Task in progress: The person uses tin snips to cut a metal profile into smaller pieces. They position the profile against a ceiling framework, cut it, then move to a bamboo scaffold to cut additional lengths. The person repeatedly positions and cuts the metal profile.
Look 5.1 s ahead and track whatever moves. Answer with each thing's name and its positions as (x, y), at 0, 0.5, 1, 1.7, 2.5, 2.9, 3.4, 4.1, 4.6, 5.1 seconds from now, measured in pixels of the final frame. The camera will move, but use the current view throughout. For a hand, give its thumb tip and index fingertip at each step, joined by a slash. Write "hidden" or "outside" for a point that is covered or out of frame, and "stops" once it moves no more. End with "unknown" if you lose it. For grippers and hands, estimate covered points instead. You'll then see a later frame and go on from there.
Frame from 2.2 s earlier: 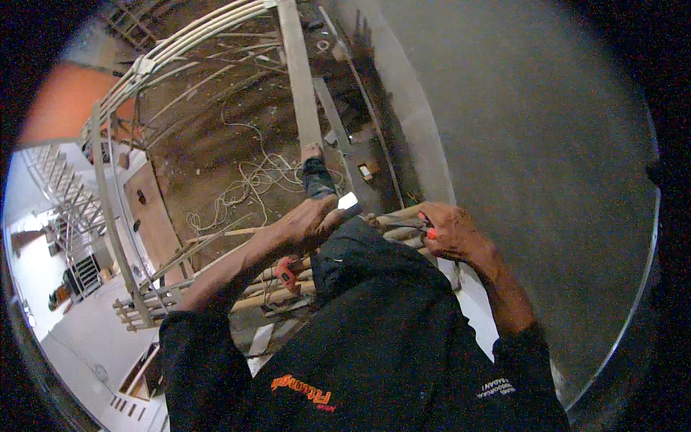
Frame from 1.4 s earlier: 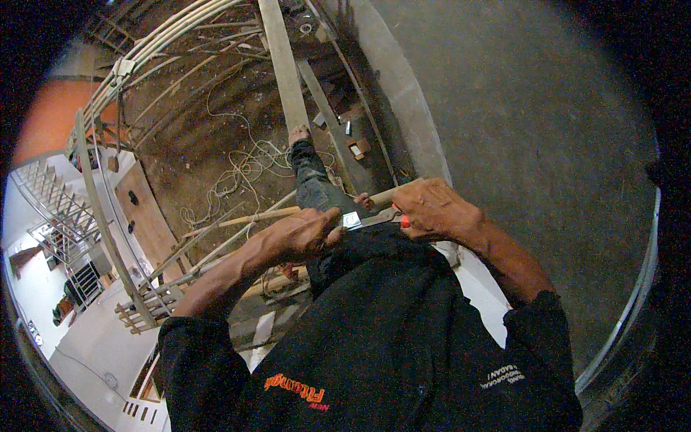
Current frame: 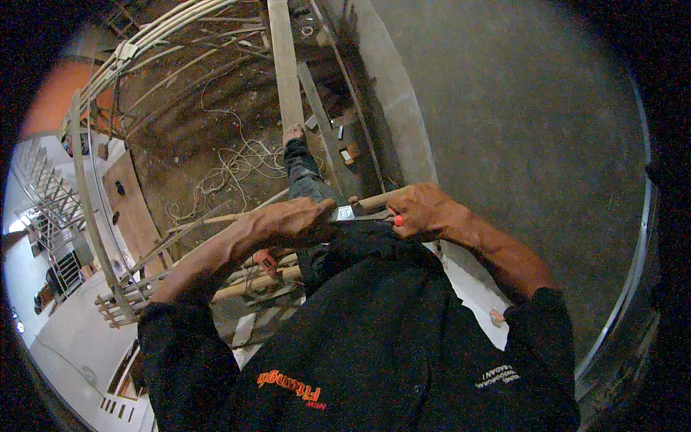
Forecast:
red-handled tin snips: (387, 216) (383, 209) (380, 202) (372, 197) (370, 193) (373, 193) (372, 194) (378, 192) stops
short silver metal profile: (339, 215) (309, 155) (321, 136) (303, 131) (313, 138) (314, 141) (312, 138) (316, 137) stops
left hand: (326, 225)/(328, 208) (323, 186)/(334, 158) (293, 110)/(320, 112) (264, 115)/(294, 116) (284, 118)/(300, 121) (283, 121)/(302, 125) (286, 121)/(308, 127) (289, 117)/(309, 125) stops
right hand: (393, 227)/(394, 210) (385, 224)/(382, 220) (376, 223)/(374, 225) (377, 212)/(384, 212) (373, 204)/(373, 201) (370, 209)/(376, 207) (370, 206)/(376, 206) (375, 206)/(381, 202) stops

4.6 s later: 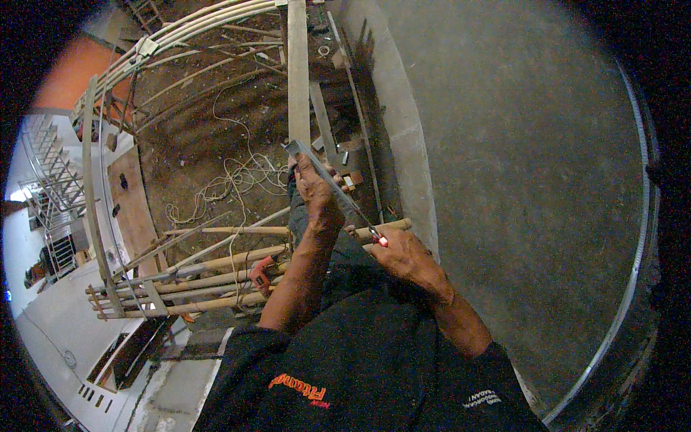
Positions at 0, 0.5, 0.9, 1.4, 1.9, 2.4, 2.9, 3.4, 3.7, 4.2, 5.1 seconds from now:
short silver metal profile: (324, 176) (325, 175) (325, 176) (323, 175) (324, 177) (303, 174) (311, 176) (316, 175) (318, 175) (322, 171) (311, 177)
left hand: (300, 154)/(317, 161) (301, 153)/(316, 159) (312, 162)/(321, 161) (321, 170)/(327, 169) (305, 168)/(326, 170) (274, 151)/(296, 156) (294, 155)/(308, 162) (301, 153)/(309, 156) (303, 151)/(308, 154) (310, 148)/(307, 149) (298, 154)/(305, 155)
right hand: (372, 248)/(375, 241) (371, 246)/(375, 240) (372, 246)/(376, 248) (368, 248)/(362, 246) (359, 252)/(364, 252) (365, 252)/(368, 250) (358, 248)/(361, 247) (363, 250)/(371, 253) (363, 251)/(372, 252) stops

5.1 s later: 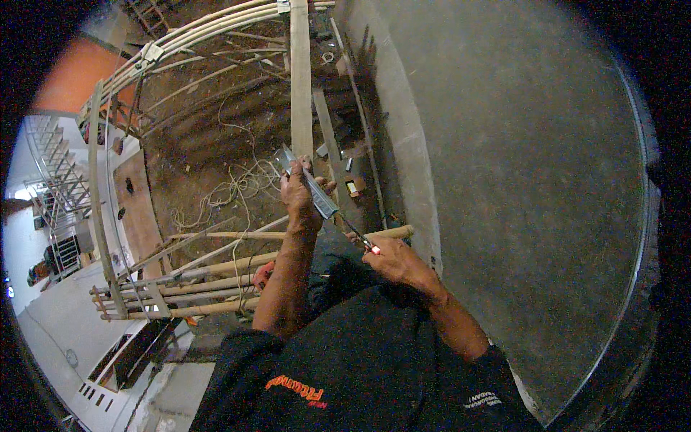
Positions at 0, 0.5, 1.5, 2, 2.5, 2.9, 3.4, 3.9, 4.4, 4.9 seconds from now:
red-handled tin snips: (365, 241) (364, 240) (364, 238) (358, 235) (372, 242) (371, 244) (401, 216) (429, 205) (443, 189) (394, 215)
short silver metal profile: (309, 183) (320, 186) (323, 184) (318, 177) (286, 171) (303, 180) (347, 206) (365, 208) (370, 214) (366, 221)
left hand: (295, 159)/(303, 161) (310, 161)/(311, 164) (310, 158)/(310, 157) (311, 155)/(302, 156) (259, 151)/(283, 156) (277, 159)/(297, 160) (337, 184)/(356, 198) (365, 211)/(349, 229) (376, 225)/(373, 223) (373, 224)/(364, 222)
right hand: (368, 257)/(368, 251) (366, 251)/(370, 249) (362, 251)/(369, 256) (354, 254)/(364, 255) (361, 248)/(372, 246) (354, 252)/(364, 244) (384, 218)/(393, 204) (415, 207)/(418, 205) (414, 200)/(421, 194) (392, 217)/(396, 202)

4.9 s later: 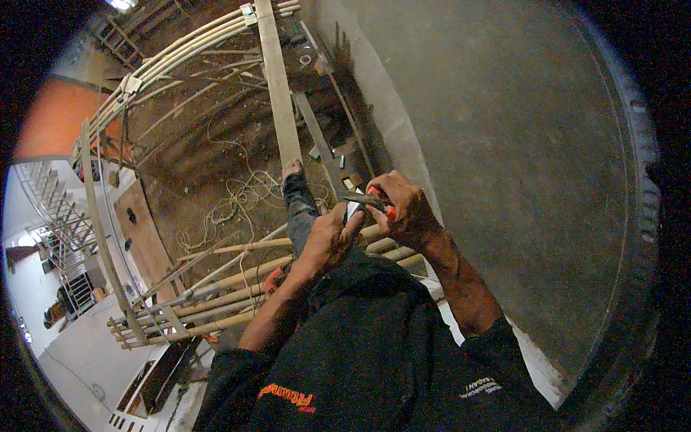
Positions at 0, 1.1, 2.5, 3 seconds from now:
red-handled tin snips: (376, 202) (375, 242) (399, 194) (407, 193)
short silver metal profile: (352, 213) (363, 204) (370, 234) (369, 237)
left hand: (359, 214)/(351, 214) (367, 210)/(353, 217) (358, 246)/(367, 226) (359, 250)/(368, 224)
right hand: (374, 205)/(375, 189) (368, 230)/(374, 216) (384, 230)/(386, 217) (386, 231)/(387, 220)

